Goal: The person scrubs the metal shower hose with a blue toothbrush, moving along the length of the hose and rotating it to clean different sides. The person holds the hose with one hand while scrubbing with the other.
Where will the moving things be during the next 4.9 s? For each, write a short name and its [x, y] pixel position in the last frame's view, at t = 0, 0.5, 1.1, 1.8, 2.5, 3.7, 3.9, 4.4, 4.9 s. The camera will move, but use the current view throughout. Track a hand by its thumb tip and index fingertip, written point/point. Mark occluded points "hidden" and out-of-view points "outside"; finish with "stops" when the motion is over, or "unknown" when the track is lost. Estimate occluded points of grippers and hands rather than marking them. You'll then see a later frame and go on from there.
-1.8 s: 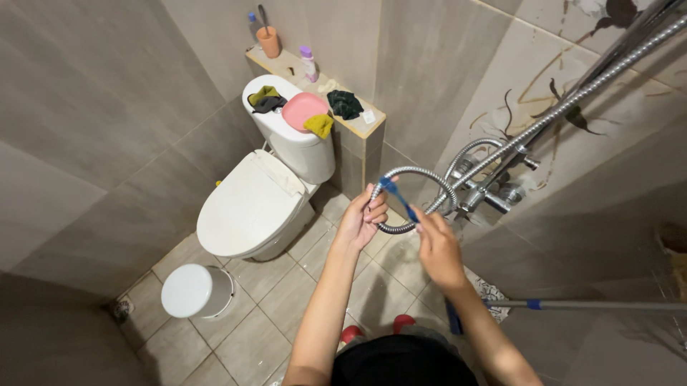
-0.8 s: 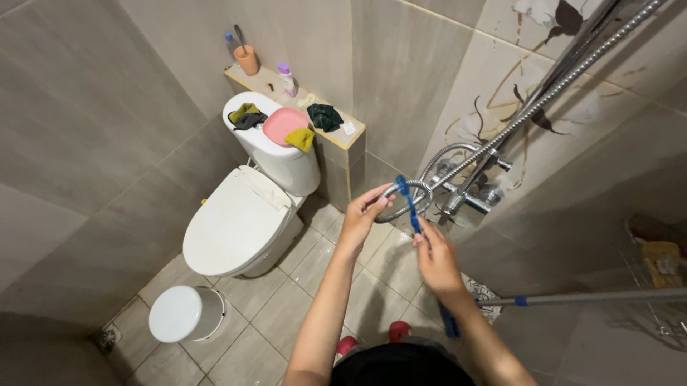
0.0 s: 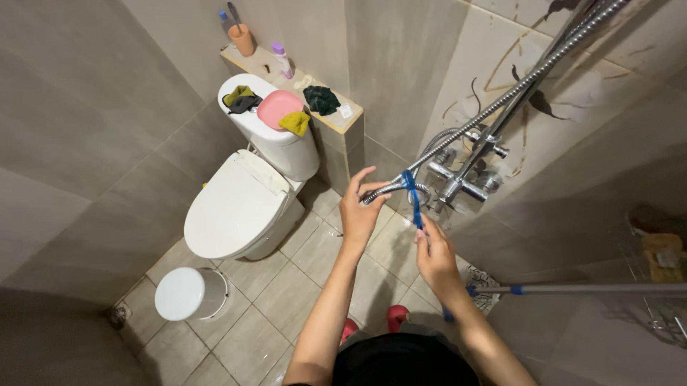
blue toothbrush: [415, 200] [392, 208] [391, 200] [384, 200] [383, 193] [384, 184] [360, 204] [362, 202] [376, 187]
metal shower hose: [421, 163] [409, 160] [402, 156] [409, 173] [412, 174] [402, 180] [401, 184] [406, 189] [398, 185]
left hand: [389, 195]/[374, 167] [371, 189]/[358, 175] [348, 186]/[334, 180] [353, 183]/[350, 165] [356, 180]/[353, 181] [328, 189]/[341, 181] [334, 189]/[339, 186] [326, 191]/[339, 188] [320, 191]/[339, 188]
right hand: [419, 233]/[419, 213] [405, 237]/[400, 219] [396, 233]/[392, 214] [390, 233]/[387, 215] [390, 222]/[389, 204] [387, 215]/[384, 196] [372, 231]/[369, 211] [374, 229]/[368, 207] [382, 215]/[378, 195]

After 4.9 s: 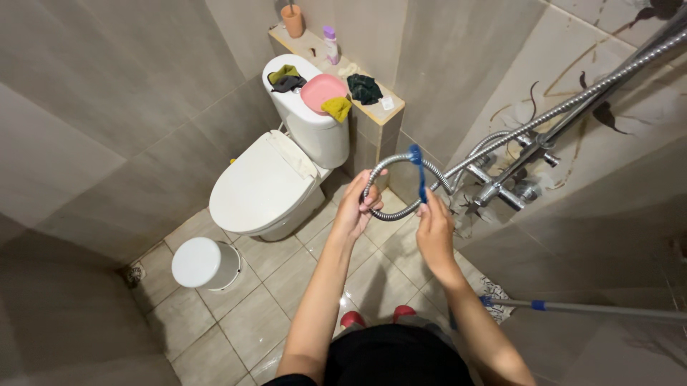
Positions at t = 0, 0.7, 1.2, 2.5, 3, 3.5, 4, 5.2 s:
blue toothbrush: [422, 177] [402, 190] [430, 189] [423, 196] [417, 196] [411, 206] [408, 208] [410, 198]
metal shower hose: [445, 178] [444, 169] [452, 169] [454, 155] [452, 175] [448, 182] [446, 185] [425, 180]
left hand: [364, 173]/[383, 173] [391, 176]/[388, 163] [407, 180]/[398, 174] [401, 179]/[389, 176] [393, 186]/[380, 183] [392, 191]/[390, 182] [377, 186]/[391, 191] [362, 197]/[373, 199]
right hand: [424, 206]/[423, 186] [417, 220]/[412, 200] [437, 218]/[435, 201] [430, 225]/[428, 206] [423, 227]/[423, 207] [416, 235]/[417, 217] [412, 238]/[414, 220] [411, 225]/[410, 208]

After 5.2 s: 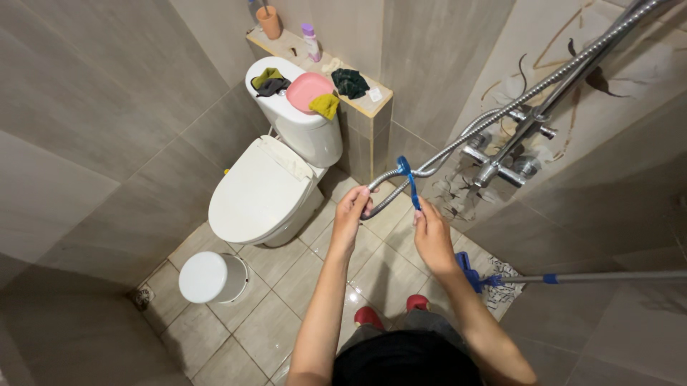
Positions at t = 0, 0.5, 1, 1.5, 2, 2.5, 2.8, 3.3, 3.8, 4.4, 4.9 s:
blue toothbrush: [413, 187] [412, 185] [411, 184] [417, 180] [433, 171] [433, 175] [427, 180] [417, 183] [409, 185] [428, 184] [430, 173]
metal shower hose: [426, 167] [436, 162] [440, 159] [439, 160] [450, 149] [450, 149] [447, 152] [441, 146] [439, 145] [446, 142] [455, 149]
left hand: [366, 191]/[376, 192] [377, 184]/[380, 178] [387, 179]/[386, 170] [385, 176]/[384, 171] [397, 175]/[391, 167] [399, 175]/[391, 167] [399, 177]/[386, 170] [395, 176]/[380, 174] [384, 172]/[372, 174] [388, 170]/[376, 171] [391, 168]/[386, 150]
right hand: [418, 214]/[415, 197] [422, 212]/[417, 195] [427, 210]/[422, 192] [430, 208]/[424, 189] [443, 197]/[438, 181] [440, 203]/[438, 187] [436, 208]/[433, 191] [427, 213]/[423, 195] [421, 215]/[417, 196] [435, 210]/[429, 195] [434, 201]/[432, 184]

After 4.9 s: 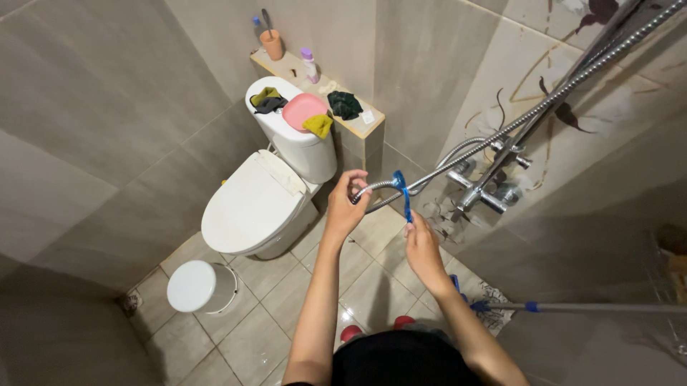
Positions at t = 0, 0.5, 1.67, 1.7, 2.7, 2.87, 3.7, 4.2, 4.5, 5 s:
blue toothbrush: [407, 198] [402, 200] [400, 212] [399, 217] [405, 204] [394, 214] [421, 199] [412, 202] [423, 194] [406, 199]
metal shower hose: [429, 177] [424, 187] [430, 183] [431, 185] [426, 182] [428, 180] [433, 176] [436, 172] [440, 167] [432, 172]
left hand: [368, 192]/[364, 174] [374, 186]/[372, 190] [383, 203]/[395, 197] [383, 203]/[396, 196] [372, 201]/[384, 210] [370, 198]/[378, 208] [388, 191]/[397, 197] [389, 190]/[393, 184] [391, 193]/[391, 184] [385, 185]/[385, 179]
right hand: [410, 225]/[408, 208] [403, 225]/[400, 210] [418, 238]/[410, 223] [417, 241]/[409, 226] [412, 232]/[404, 219] [405, 240]/[398, 225] [425, 223]/[421, 211] [420, 229]/[416, 213] [426, 222]/[423, 208] [412, 226]/[407, 213]

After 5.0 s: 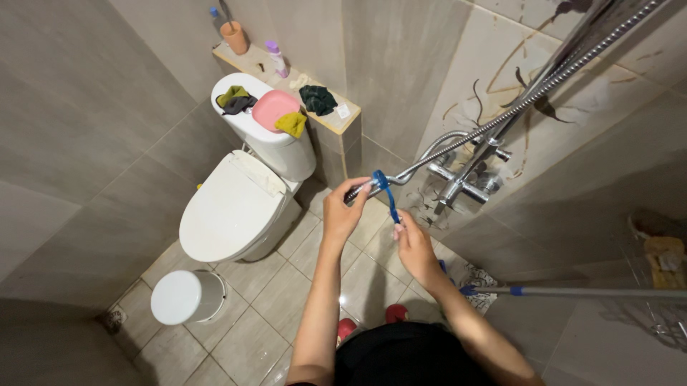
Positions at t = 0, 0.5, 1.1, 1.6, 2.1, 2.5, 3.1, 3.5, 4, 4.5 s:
blue toothbrush: [391, 197] [388, 198] [397, 204] [388, 220] [385, 222] [387, 221] [388, 213] [379, 213] [378, 213] [370, 214]
left hand: [368, 187]/[367, 179] [370, 194]/[364, 183] [377, 203]/[365, 193] [375, 210]/[359, 196] [370, 211]/[351, 204] [363, 209]/[349, 206] [364, 209]/[349, 192] [356, 203]/[349, 192] [360, 196]/[361, 189] [351, 195]/[358, 202]
right hand: [398, 225]/[393, 212] [398, 228]/[392, 214] [408, 231]/[405, 215] [403, 248]/[397, 231] [401, 251]/[395, 232] [403, 249]/[398, 230] [402, 242]/[394, 225] [393, 244]/[386, 226] [389, 240]/[386, 225] [382, 238]/[378, 223]

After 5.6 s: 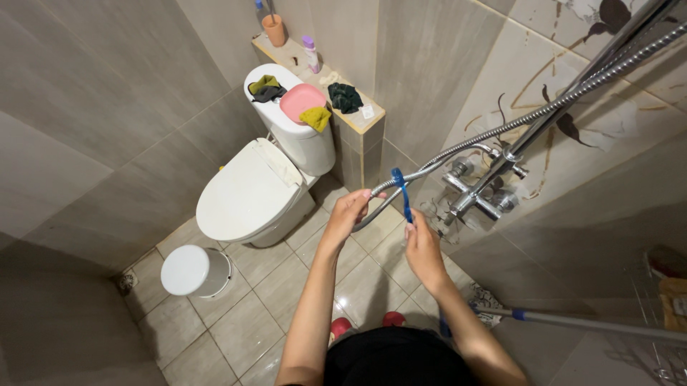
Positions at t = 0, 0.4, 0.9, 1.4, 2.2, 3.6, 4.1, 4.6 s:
blue toothbrush: [406, 196] [406, 197] [396, 203] [394, 199] [397, 198] [390, 206] [395, 208] [412, 201]
left hand: [366, 192]/[381, 195] [370, 202]/[374, 194] [366, 205]/[363, 191] [363, 200]/[360, 185] [354, 198]/[352, 201] [354, 195]/[361, 195] [369, 193]/[368, 195] [372, 196]/[376, 203]
right hand: [409, 225]/[407, 209] [408, 227]/[404, 212] [397, 232]/[392, 220] [397, 228]/[391, 217] [405, 224]/[397, 211] [399, 232]/[394, 218] [403, 234]/[399, 222] [418, 232]/[412, 216]

